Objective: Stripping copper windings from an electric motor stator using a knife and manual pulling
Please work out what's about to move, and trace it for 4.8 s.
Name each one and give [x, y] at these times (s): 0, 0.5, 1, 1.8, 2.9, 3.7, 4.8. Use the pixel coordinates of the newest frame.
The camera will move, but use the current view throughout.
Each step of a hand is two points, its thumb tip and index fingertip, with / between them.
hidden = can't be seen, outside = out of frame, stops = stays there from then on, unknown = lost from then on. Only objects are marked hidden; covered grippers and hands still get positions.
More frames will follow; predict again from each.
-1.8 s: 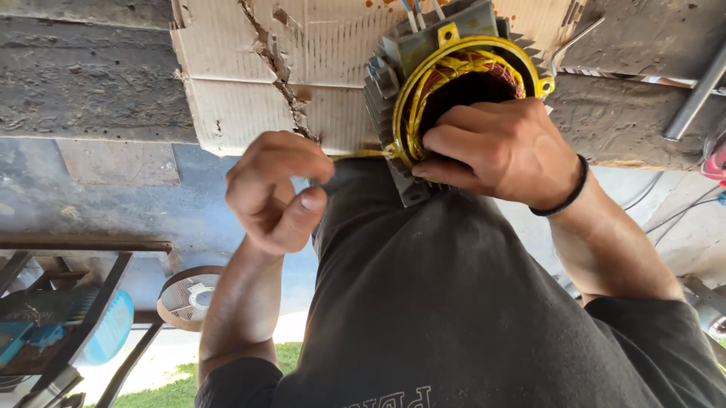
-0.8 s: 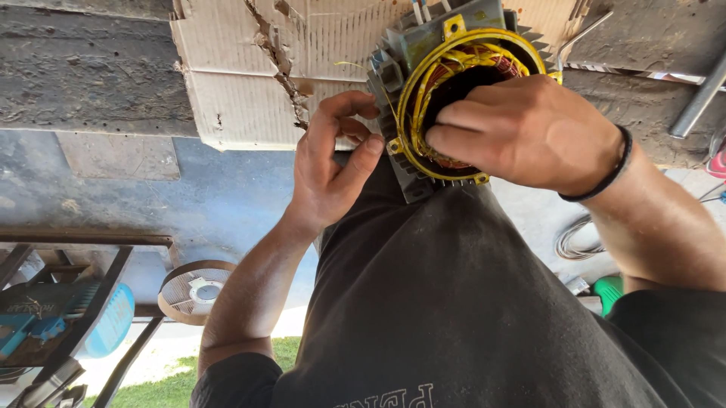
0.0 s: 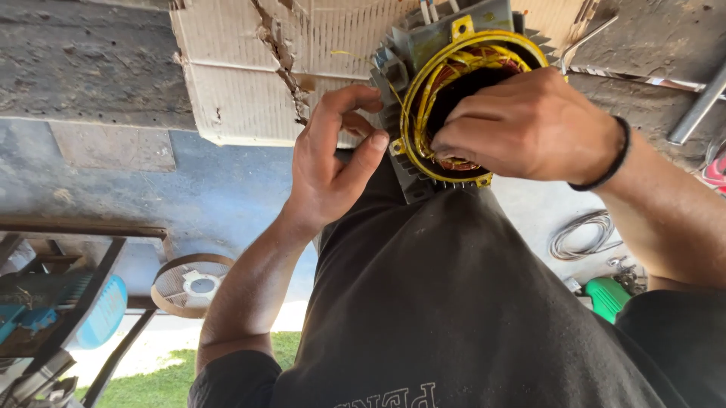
long yellow binding string: [402, 107] [398, 105] [406, 112] [422, 155] [470, 131] [383, 181] [378, 157]
left hand: [381, 135]/[372, 96] [376, 137]/[367, 101] [391, 118]/[391, 90] [411, 145]/[407, 142] [457, 172]/[462, 139] [335, 220]/[349, 194] [339, 165]/[321, 132]
right hand: [441, 136]/[445, 144] [437, 131]/[453, 131] [434, 136]/[446, 137] [450, 114]/[459, 131] [454, 97]/[538, 102] [423, 163]/[460, 148] [457, 148]/[469, 150]

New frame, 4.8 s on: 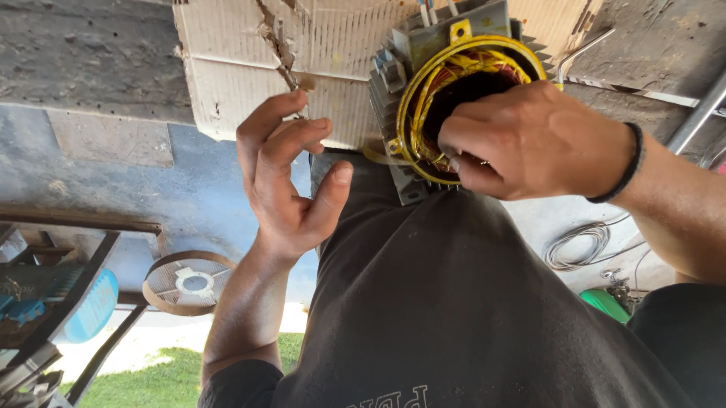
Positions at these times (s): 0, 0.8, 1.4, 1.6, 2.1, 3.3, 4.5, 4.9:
long yellow binding string: [380, 156] [388, 130] [488, 154] [559, 178] [456, 159] hidden hidden hidden
left hand: [341, 162]/[324, 128] [377, 166]/[377, 139] [466, 184]/[468, 157] [460, 201]/[437, 196] [458, 224]/[460, 221] [439, 186]/[411, 77] [397, 129]/[419, 25] [403, 133]/[399, 58]
right hand: [458, 151]/[470, 153] [484, 182]/[493, 195] [482, 188]/[530, 171] [645, 164]/[618, 160] [440, 184]/[440, 151] [436, 195]/[453, 154] [436, 141]/[433, 137] [443, 120]/[453, 139]

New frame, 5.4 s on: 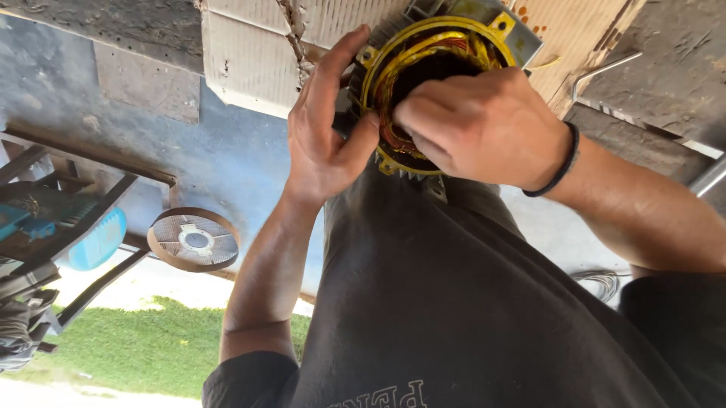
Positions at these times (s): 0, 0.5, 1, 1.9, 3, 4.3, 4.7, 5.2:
long yellow binding string: hidden hidden hidden hidden [361, 113] [382, 118] [378, 119] [384, 131]
left hand: [367, 114]/[358, 38] [371, 97]/[364, 38] [364, 104]/[354, 45] [363, 109]/[371, 88] [376, 123]/[350, 65] [344, 133]/[366, 112] [331, 106]/[324, 148] [335, 140]/[356, 122]
right hand: [418, 104]/[424, 126] [409, 99]/[427, 127] [436, 46]/[449, 83] [386, 119]/[420, 126] [395, 114]/[412, 117] [396, 111]/[406, 110] [397, 117]/[425, 126] [409, 115]/[434, 131]

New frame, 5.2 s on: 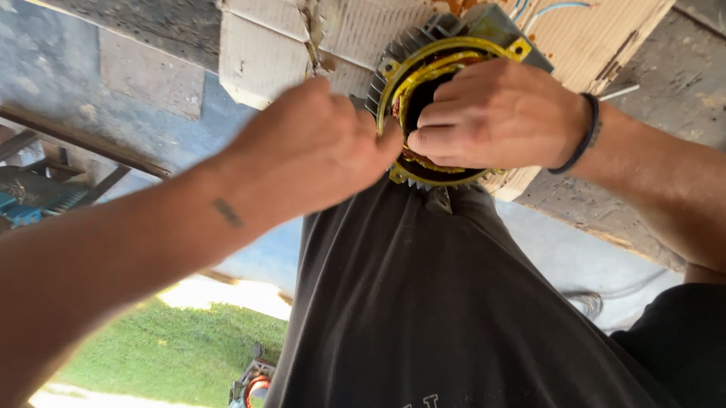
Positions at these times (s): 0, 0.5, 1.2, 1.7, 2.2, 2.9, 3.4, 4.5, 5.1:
long yellow binding string: [397, 134] [413, 124] [387, 136] [363, 147] [332, 109] [326, 34] [326, 34] [380, 133] [393, 181]
left hand: [348, 139]/[370, 123] [352, 100]/[343, 131] [422, 214]/[413, 209] [324, 153]/[348, 154] outside [338, 106]/[334, 57] [350, 115]/[350, 77] [371, 153]/[379, 133] [395, 185]/[385, 183]
right hand: [423, 120]/[446, 137] [427, 144]/[471, 145] [623, 252]/[640, 254] [395, 179]/[412, 147] [387, 178]/[406, 142] [398, 121]/[404, 132] [390, 131]/[408, 133] [401, 151]/[408, 147] [472, 167]/[471, 146]

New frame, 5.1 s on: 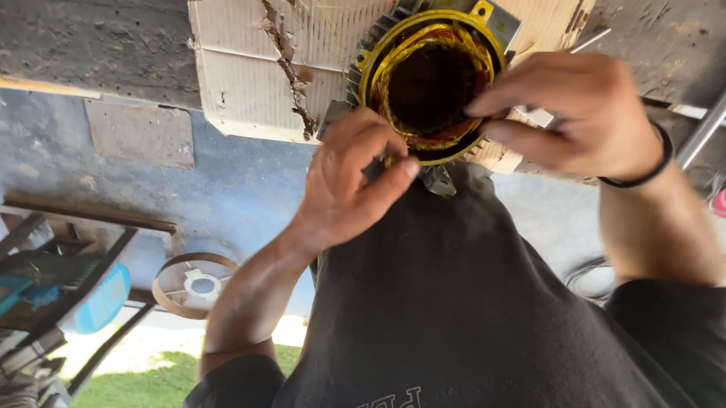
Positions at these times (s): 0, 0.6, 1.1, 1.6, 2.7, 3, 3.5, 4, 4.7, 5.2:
long yellow binding string: [411, 154] [351, 248] [343, 299] hidden hidden hidden hidden hidden hidden hidden
short yellow binding string: hidden hidden hidden hidden hidden [369, 174] [398, 146] [404, 131] [478, 180] [352, 149]
knife with flat steel blade: [537, 116] [502, 103] [450, 134] [465, 205] [559, 106] stops
left hand: [413, 159]/[401, 164] [344, 362]/[336, 340] [315, 370]/[331, 346] [123, 312]/[128, 324] [389, 157]/[391, 151] [333, 179]/[331, 170] [374, 143]/[370, 131] [421, 157]/[403, 130] [445, 152]/[433, 149] [370, 167]/[382, 160]
right hand: [483, 127]/[477, 108] [503, 122]/[519, 107] [490, 186]/[479, 177] [473, 229]/[454, 209] [445, 91]/[442, 101] [406, 104]/[414, 116] [421, 107]/[432, 116] [407, 121]/[427, 107] [497, 172]/[494, 172] [414, 106]/[419, 116]

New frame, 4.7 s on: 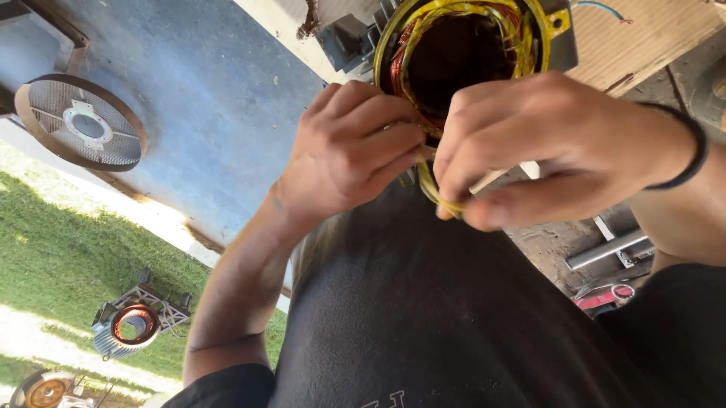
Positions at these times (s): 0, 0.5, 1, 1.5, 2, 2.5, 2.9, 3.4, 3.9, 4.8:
short yellow binding string: [437, 193] [336, 80] [249, 35] [334, 61] [356, 65] [375, 94] [369, 73] [399, 70] [420, 41] [353, 34]
left hand: [423, 146]/[412, 136] [344, 112]/[359, 113] [282, 77]/[260, 30] [320, 96]/[282, 46] [339, 96]/[317, 45] [364, 104]/[367, 76] [350, 94]/[300, 25] outside outside outside/[334, 31]
right hand: [464, 197]/[458, 195] [421, 82]/[420, 95] [427, 88]/[446, 108] [412, 80]/[436, 100] [438, 116]/[464, 111] [410, 101]/[433, 90] [420, 94]/[446, 100] [419, 88]/[424, 98] [395, 97]/[438, 78] [413, 212]/[411, 154]

